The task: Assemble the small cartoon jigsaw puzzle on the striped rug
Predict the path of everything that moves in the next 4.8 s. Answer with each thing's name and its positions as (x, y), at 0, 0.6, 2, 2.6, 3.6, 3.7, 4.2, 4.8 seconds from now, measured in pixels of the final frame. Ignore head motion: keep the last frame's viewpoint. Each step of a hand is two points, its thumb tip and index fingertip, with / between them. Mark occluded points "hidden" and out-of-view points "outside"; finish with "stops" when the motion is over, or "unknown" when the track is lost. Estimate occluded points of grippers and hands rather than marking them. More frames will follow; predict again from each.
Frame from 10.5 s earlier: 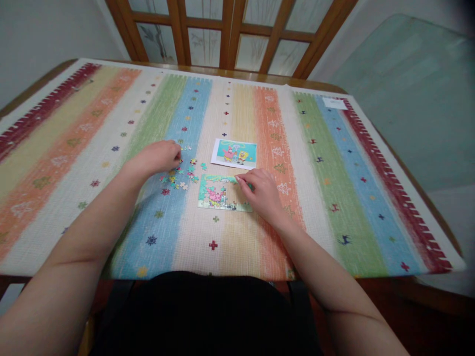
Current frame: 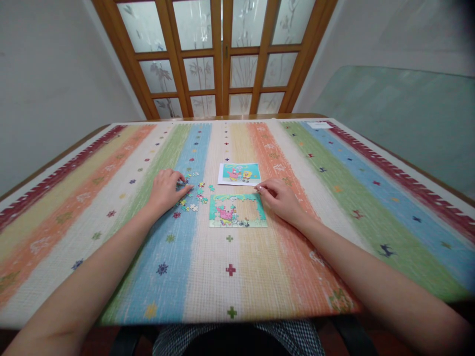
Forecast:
yellow and brown puzzle piece: (202, 185) (202, 185) (201, 185) (201, 184) (243, 190) (242, 189) (240, 190) (237, 196)
yellow and white puzzle piece: hidden hidden (188, 174) (192, 175) (236, 185) (236, 184) (230, 183) (233, 189)
left hand: (191, 187)/(183, 184) (192, 185)/(184, 185) (190, 174)/(184, 173) (191, 174)/(190, 173) (238, 185)/(235, 185) (236, 184)/(233, 182) (232, 181)/(227, 182) (238, 187)/(230, 189)
right hand: (257, 187)/(256, 192) (256, 187)/(255, 192) (206, 186)/(203, 184) (207, 187)/(204, 184) (240, 193)/(245, 191) (241, 192)/(244, 190) (240, 194)/(241, 195) (236, 199)/(236, 203)

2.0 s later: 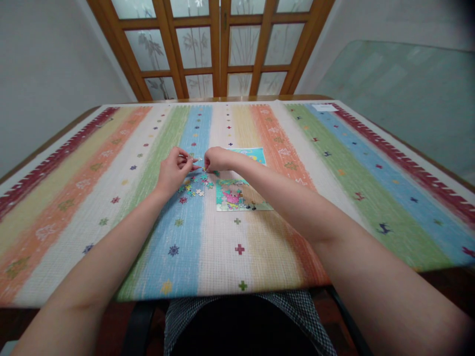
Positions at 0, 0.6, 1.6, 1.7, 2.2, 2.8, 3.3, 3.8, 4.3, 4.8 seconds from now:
yellow and brown puzzle piece: (206, 170) (206, 170) (253, 173) (253, 173) (249, 174) (247, 180) stops
yellow and white puzzle piece: (193, 159) (197, 160) (245, 169) (244, 168) (238, 167) (241, 173) (243, 174) stops
left hand: (195, 159)/(188, 158) (197, 158)/(195, 158) (247, 168)/(243, 169) (245, 168)/(240, 166) (242, 165)/(235, 167) (248, 171)/(238, 173) (250, 172)/(239, 177) stops
right hand: (211, 171)/(207, 169) (212, 172)/(208, 169) (249, 177)/(253, 175) (250, 176)/(252, 174) (249, 178)/(249, 179) (245, 183)/(244, 187) (243, 183)/(245, 186) (248, 180)/(245, 184) stops

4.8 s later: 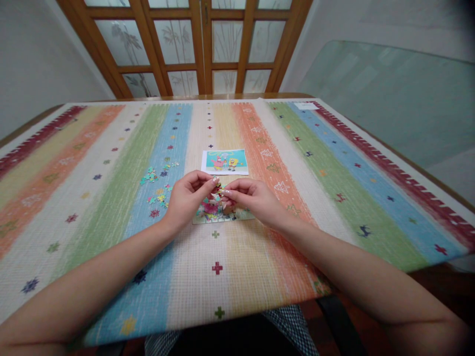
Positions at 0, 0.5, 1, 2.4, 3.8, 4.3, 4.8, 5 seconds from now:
yellow and brown puzzle piece: (221, 192) (221, 192) (220, 192) (226, 189) (231, 201) (230, 206) stops
yellow and white puzzle piece: (218, 185) (218, 186) (218, 187) (222, 186) (229, 194) (227, 200) stops
left hand: (221, 181)/(214, 185) (223, 182)/(214, 188) (222, 181)/(215, 186) (226, 187)/(221, 194) (215, 217)/(220, 212) (222, 239)/(231, 219) stops
right hand: (220, 193)/(221, 196) (219, 193)/(222, 197) (218, 194)/(221, 197) (224, 187)/(227, 192) (227, 190)/(234, 199) (227, 196)/(231, 203) stops

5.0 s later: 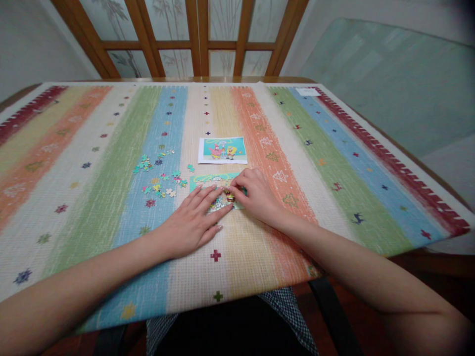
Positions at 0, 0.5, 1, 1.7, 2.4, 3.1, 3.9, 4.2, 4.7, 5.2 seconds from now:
left hand: (220, 227)/(232, 208) (223, 228)/(233, 208) (222, 227)/(232, 208) (222, 228)/(232, 207) (222, 228)/(229, 203) (222, 229)/(228, 203) (222, 229)/(233, 205) (186, 191)/(182, 194) (159, 187)/(153, 188) (164, 181)/(163, 178)
right hand: (226, 187)/(231, 193) (227, 189)/(231, 192) (229, 184)/(230, 185) (244, 200)/(231, 196) (244, 200)/(234, 198) (243, 194)/(232, 193) (244, 191)/(237, 194) (252, 180)/(242, 184) stops

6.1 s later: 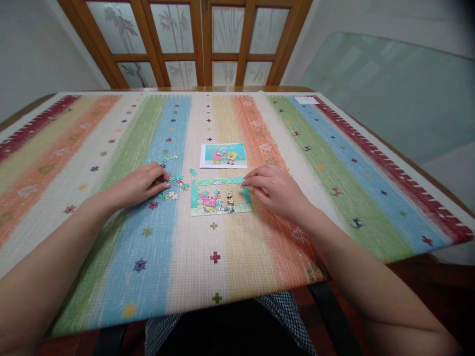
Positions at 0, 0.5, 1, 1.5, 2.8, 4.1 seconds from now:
yellow and turquoise puzzle piece: hidden (164, 184) (166, 181) (208, 198) (234, 195) (236, 196)
left hand: (171, 185)/(166, 183) (174, 192)/(166, 183) (166, 181)/(161, 185) (201, 208)/(206, 202) (227, 222)/(235, 211) (226, 218)/(234, 210)
right hand: (253, 185)/(242, 189) (253, 185)/(242, 188) (253, 186)/(242, 189) (237, 196)/(226, 197) (233, 190)/(239, 195) (235, 181)/(238, 185)

